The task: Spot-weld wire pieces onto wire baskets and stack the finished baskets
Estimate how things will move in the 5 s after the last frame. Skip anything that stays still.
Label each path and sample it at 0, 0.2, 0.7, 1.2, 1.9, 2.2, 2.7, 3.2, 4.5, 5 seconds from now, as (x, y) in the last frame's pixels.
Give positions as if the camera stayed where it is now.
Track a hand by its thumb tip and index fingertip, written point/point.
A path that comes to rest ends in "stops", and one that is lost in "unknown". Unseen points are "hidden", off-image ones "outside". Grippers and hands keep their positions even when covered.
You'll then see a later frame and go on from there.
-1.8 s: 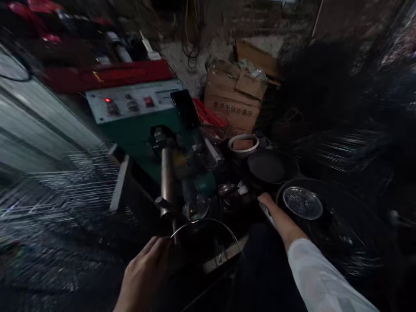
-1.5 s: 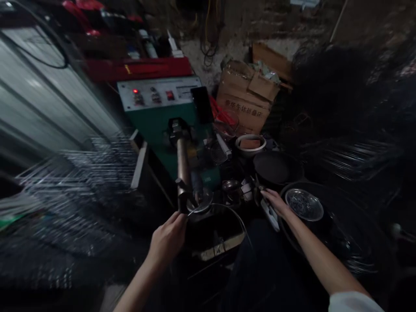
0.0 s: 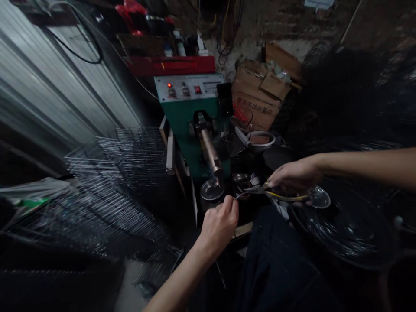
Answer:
wire basket with arched frame: (233, 238) (241, 231) (248, 233) (243, 237) (234, 239) (235, 236) (243, 206) (242, 187) (251, 243) (248, 245)
yellow-handled pliers: (266, 191) (262, 204) (260, 199) (262, 216) (277, 230) (278, 222) hidden hidden hidden hidden
left hand: (227, 209)/(233, 208) (228, 201)/(233, 203) (225, 199)/(230, 191) (234, 221)/(243, 209) (244, 242)/(251, 230) (237, 233)/(243, 222) (220, 209)/(227, 201) (220, 192)/(225, 184) (216, 197)/(217, 198) (215, 198)/(216, 200)
right hand: (270, 192)/(273, 199) (266, 211)/(263, 208) (262, 207)/(253, 206) (259, 223)/(256, 219) (271, 245)/(266, 241) (276, 234)/(277, 241) unknown

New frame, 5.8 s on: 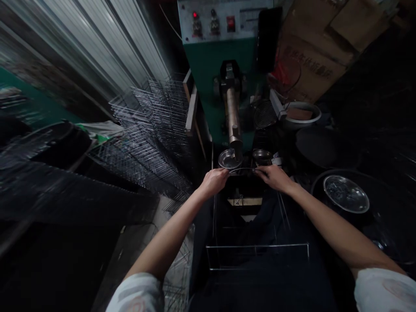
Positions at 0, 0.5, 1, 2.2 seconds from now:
left hand: (228, 175)/(228, 178) (228, 173)/(228, 178) (222, 170)/(223, 174) (222, 167)/(223, 173)
right hand: (256, 172)/(253, 172) (255, 171)/(254, 174) (251, 165)/(250, 169) (250, 163)/(249, 167)

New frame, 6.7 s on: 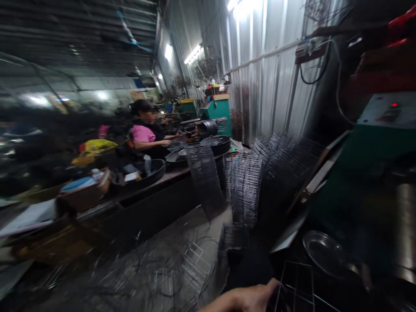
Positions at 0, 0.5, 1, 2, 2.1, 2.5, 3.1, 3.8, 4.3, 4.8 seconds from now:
wire basket with arched frame: hidden (300, 291) (311, 288) (316, 280) (316, 278) (317, 268) (314, 257) (313, 253) (316, 278) (330, 262)

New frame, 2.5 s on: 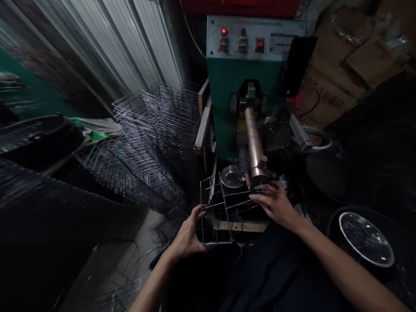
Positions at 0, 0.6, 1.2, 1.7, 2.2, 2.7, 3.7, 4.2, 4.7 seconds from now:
wire basket with arched frame: (228, 205) (224, 199) (223, 195) (227, 217) (225, 209) (216, 199) (211, 186) (211, 180) (216, 166)
left hand: (210, 244)/(204, 206) (204, 231)/(203, 195) (213, 223)/(204, 191) (215, 265)/(202, 214) (212, 271)/(191, 208) (206, 274)/(186, 200) (196, 251)/(177, 180) (196, 233)/(180, 172) (198, 207)/(187, 158)
right hand: (257, 199)/(248, 198) (257, 190)/(254, 190) unknown

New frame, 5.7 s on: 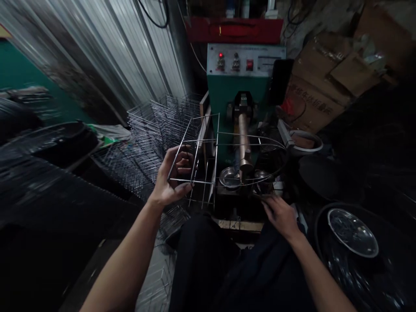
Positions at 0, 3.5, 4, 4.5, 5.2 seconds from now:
wire basket with arched frame: (211, 159) (129, 248) (114, 247) (114, 242) (124, 274)
left hand: (195, 186)/(188, 148) (79, 293)/(120, 256) outside/(89, 267) outside/(85, 266) outside/(74, 277)

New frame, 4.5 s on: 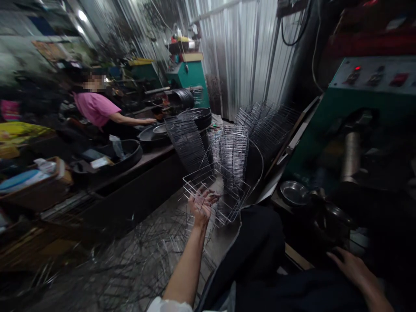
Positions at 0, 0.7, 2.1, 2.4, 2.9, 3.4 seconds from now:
wire basket with arched frame: (221, 182) (231, 200) (131, 219) hidden hidden hidden
left hand: (193, 192)/(206, 185) (221, 211)/(214, 185) (164, 218)/(138, 201) (88, 228)/(16, 236) (221, 239)/(219, 235) (235, 202)/(234, 198)
right hand: (329, 252)/(328, 253) (336, 219)/(327, 207) (252, 228)/(253, 223) (257, 230)/(258, 225) (254, 224)/(254, 223) (263, 227)/(258, 222)

